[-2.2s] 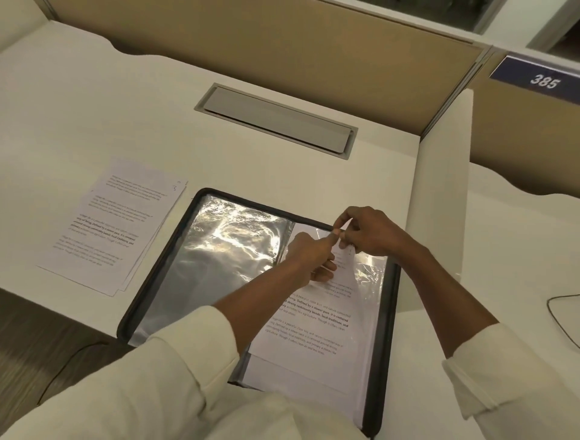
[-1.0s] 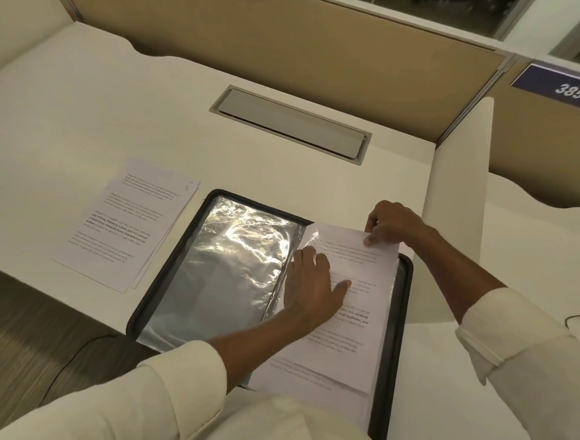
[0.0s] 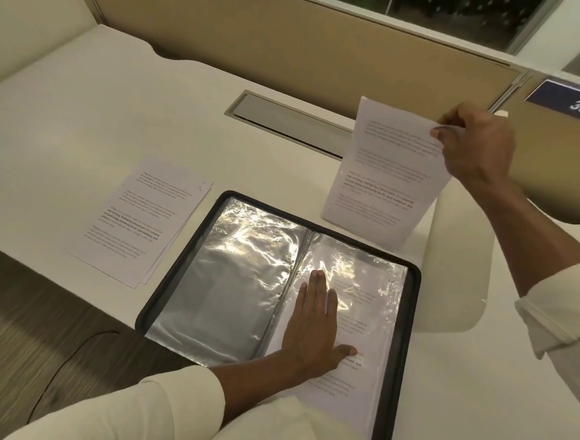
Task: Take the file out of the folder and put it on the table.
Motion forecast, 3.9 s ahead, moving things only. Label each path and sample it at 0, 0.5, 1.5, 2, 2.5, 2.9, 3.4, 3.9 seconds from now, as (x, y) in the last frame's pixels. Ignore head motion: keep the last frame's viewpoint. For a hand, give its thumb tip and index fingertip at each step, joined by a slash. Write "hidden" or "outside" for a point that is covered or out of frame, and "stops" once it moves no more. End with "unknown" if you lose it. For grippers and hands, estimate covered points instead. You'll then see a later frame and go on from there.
printed paper sheet: (391, 172) (353, 183) (170, 191) (151, 212) (150, 218) (152, 220) (145, 216) (142, 217)
left hand: (359, 346)/(331, 287) (328, 246)/(287, 223) (128, 182)/(131, 183) (120, 197)/(108, 197) (115, 205)/(108, 201) (121, 212)/(97, 198) (163, 219)/(149, 205) (288, 302)/(285, 276)
right hand: (439, 128)/(446, 123) (397, 131)/(404, 130) (203, 201)/(210, 196) (171, 218)/(183, 214) (168, 221)/(184, 209) (171, 221)/(191, 206) (212, 234)/(213, 226) (313, 281)/(340, 261)

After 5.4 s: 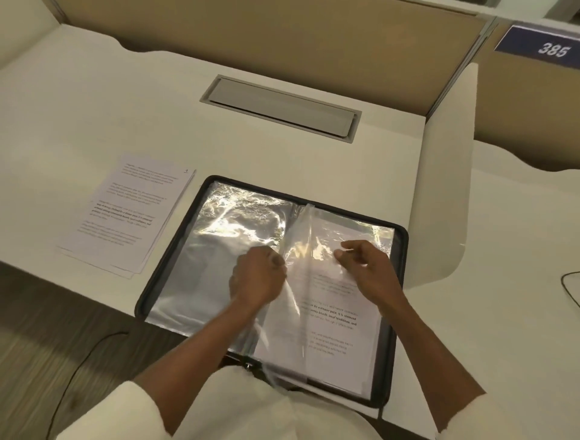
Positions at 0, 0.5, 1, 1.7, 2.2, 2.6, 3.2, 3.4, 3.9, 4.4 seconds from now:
printed paper sheet: (326, 308) (326, 308) (326, 308) (326, 308) (326, 308) (326, 308) (328, 302) (333, 292) (344, 236) (356, 166)
left hand: (274, 266)/(280, 269) (205, 236)/(200, 234) (208, 232)/(200, 215) (373, 244)/(340, 246) (358, 244)/(346, 253) (367, 251)/(354, 250) (361, 293)/(332, 263) (357, 322)/(332, 271) (355, 338)/(332, 288) (354, 340)/(330, 293)
right hand: (337, 249)/(341, 246) (346, 261)/(369, 230) (352, 228)/(360, 223) (332, 225)/(343, 205) (339, 205)/(344, 222) (337, 240)/(348, 234) (348, 239)/(355, 230) (355, 224)/(362, 218) (360, 177)/(370, 173) (392, 95)/(394, 94)

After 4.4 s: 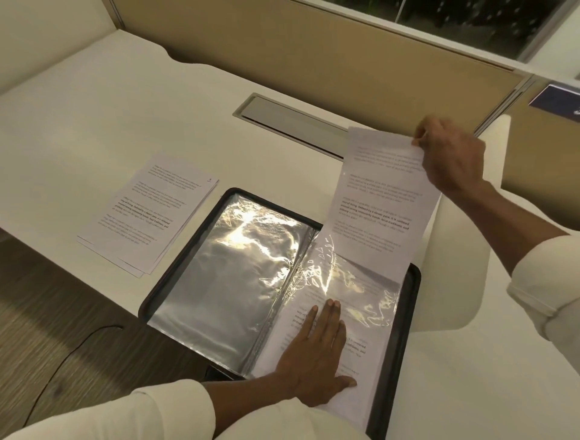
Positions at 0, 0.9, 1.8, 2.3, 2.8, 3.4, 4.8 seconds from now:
printed paper sheet: (379, 201) (311, 207) (152, 190) (127, 190) (137, 202) (126, 199) (150, 212)
left hand: (354, 378)/(334, 323) (304, 259)/(255, 226) (152, 196)/(151, 190) (127, 192)/(118, 187) (133, 203)/(122, 192) (167, 207)/(155, 203) (344, 332)/(322, 295)
right hand: (423, 138)/(425, 137) (351, 133)/(358, 130) (219, 193)/(226, 195) (170, 210)/(180, 208) (173, 218)/(190, 211) (202, 222)/(205, 213) (345, 308)/(374, 291)

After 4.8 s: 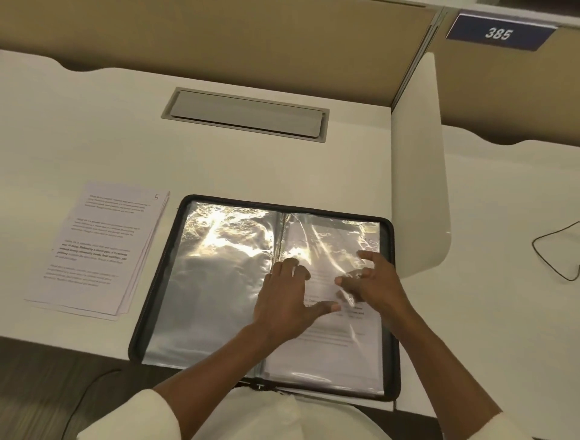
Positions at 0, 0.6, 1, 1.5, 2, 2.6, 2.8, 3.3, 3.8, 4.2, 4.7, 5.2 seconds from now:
printed paper sheet: (326, 304) (326, 304) (326, 304) (326, 304) (326, 304) (326, 304) (326, 304) (329, 300) (330, 300) (336, 282) (340, 224) (340, 162)
left hand: (339, 303)/(309, 275) (267, 275)/(273, 276) (203, 266)/(204, 275) (203, 267)/(173, 245) (335, 289)/(306, 252) (334, 295)/(308, 259) (334, 296)/(307, 262) (334, 295)/(307, 259) (331, 295)/(301, 260) (339, 302)/(307, 261) (338, 303)/(309, 263) (338, 303)/(308, 266)
right hand: (333, 280)/(355, 255) (344, 255)/(355, 241) (349, 257)/(366, 226) (357, 244)/(370, 221) (348, 241)/(349, 214) (357, 222)/(358, 220) (353, 221)/(351, 214) (357, 231)/(351, 224) (349, 241)/(355, 232) (358, 222)/(364, 216) (355, 161)/(364, 160) (367, 82)/(374, 85)

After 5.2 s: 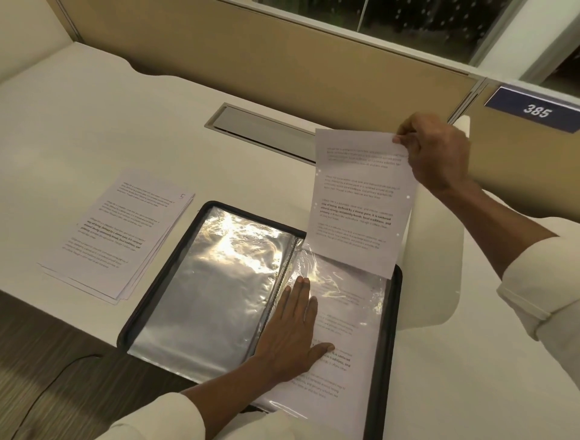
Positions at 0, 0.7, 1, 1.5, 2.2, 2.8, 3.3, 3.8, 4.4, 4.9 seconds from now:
printed paper sheet: (361, 200) (290, 189) (218, 184) (135, 190) (119, 228) (121, 233) stops
left hand: (332, 339)/(309, 294) (275, 228)/(236, 199) (186, 197)/(187, 198) (96, 193)/(101, 198) (92, 219)/(78, 224) (93, 223)/(78, 209) (239, 264)/(230, 254) (299, 326)/(298, 286) (299, 328)/(301, 294) (341, 350)/(317, 314)
right hand: (401, 132)/(407, 135) (355, 97)/(362, 103) (279, 100)/(287, 100) (188, 177)/(197, 177) (152, 228)/(164, 222) (171, 234)/(184, 212) (270, 269)/(276, 252) (325, 303)/(370, 277) (345, 291)/(370, 268) (345, 327)/(365, 313)

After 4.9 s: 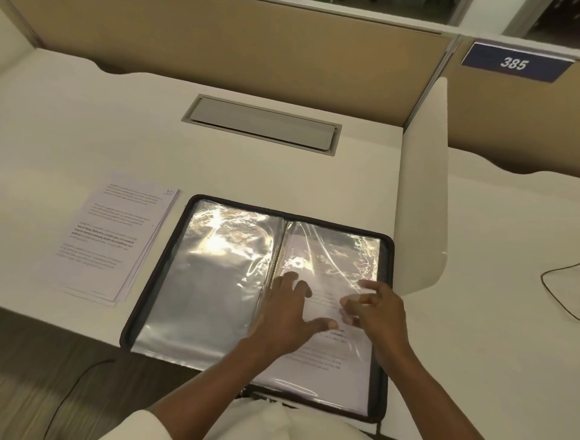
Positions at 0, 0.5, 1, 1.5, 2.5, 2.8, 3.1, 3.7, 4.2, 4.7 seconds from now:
printed paper sheet: (322, 322) (322, 322) (322, 322) (322, 322) (322, 322) (322, 322) (322, 322) (322, 322) (322, 320) (325, 291)
left hand: (338, 322)/(311, 291) (288, 295)/(288, 304) (196, 261)/(183, 269) (195, 270)/(167, 263) (358, 271)/(332, 272) (339, 268)/(329, 272) (345, 267)/(330, 269) (359, 270)/(339, 272) (337, 303)/(295, 270) (343, 349)/(300, 287)
right hand: (341, 300)/(359, 285) (331, 268)/(322, 270) (350, 273)/(361, 249) (342, 266)/(356, 243) (315, 252)/(323, 223) (309, 214)/(325, 220) (331, 229)/(326, 226) (335, 245)/(335, 240) (346, 256)/(349, 245) (350, 212)/(355, 211)

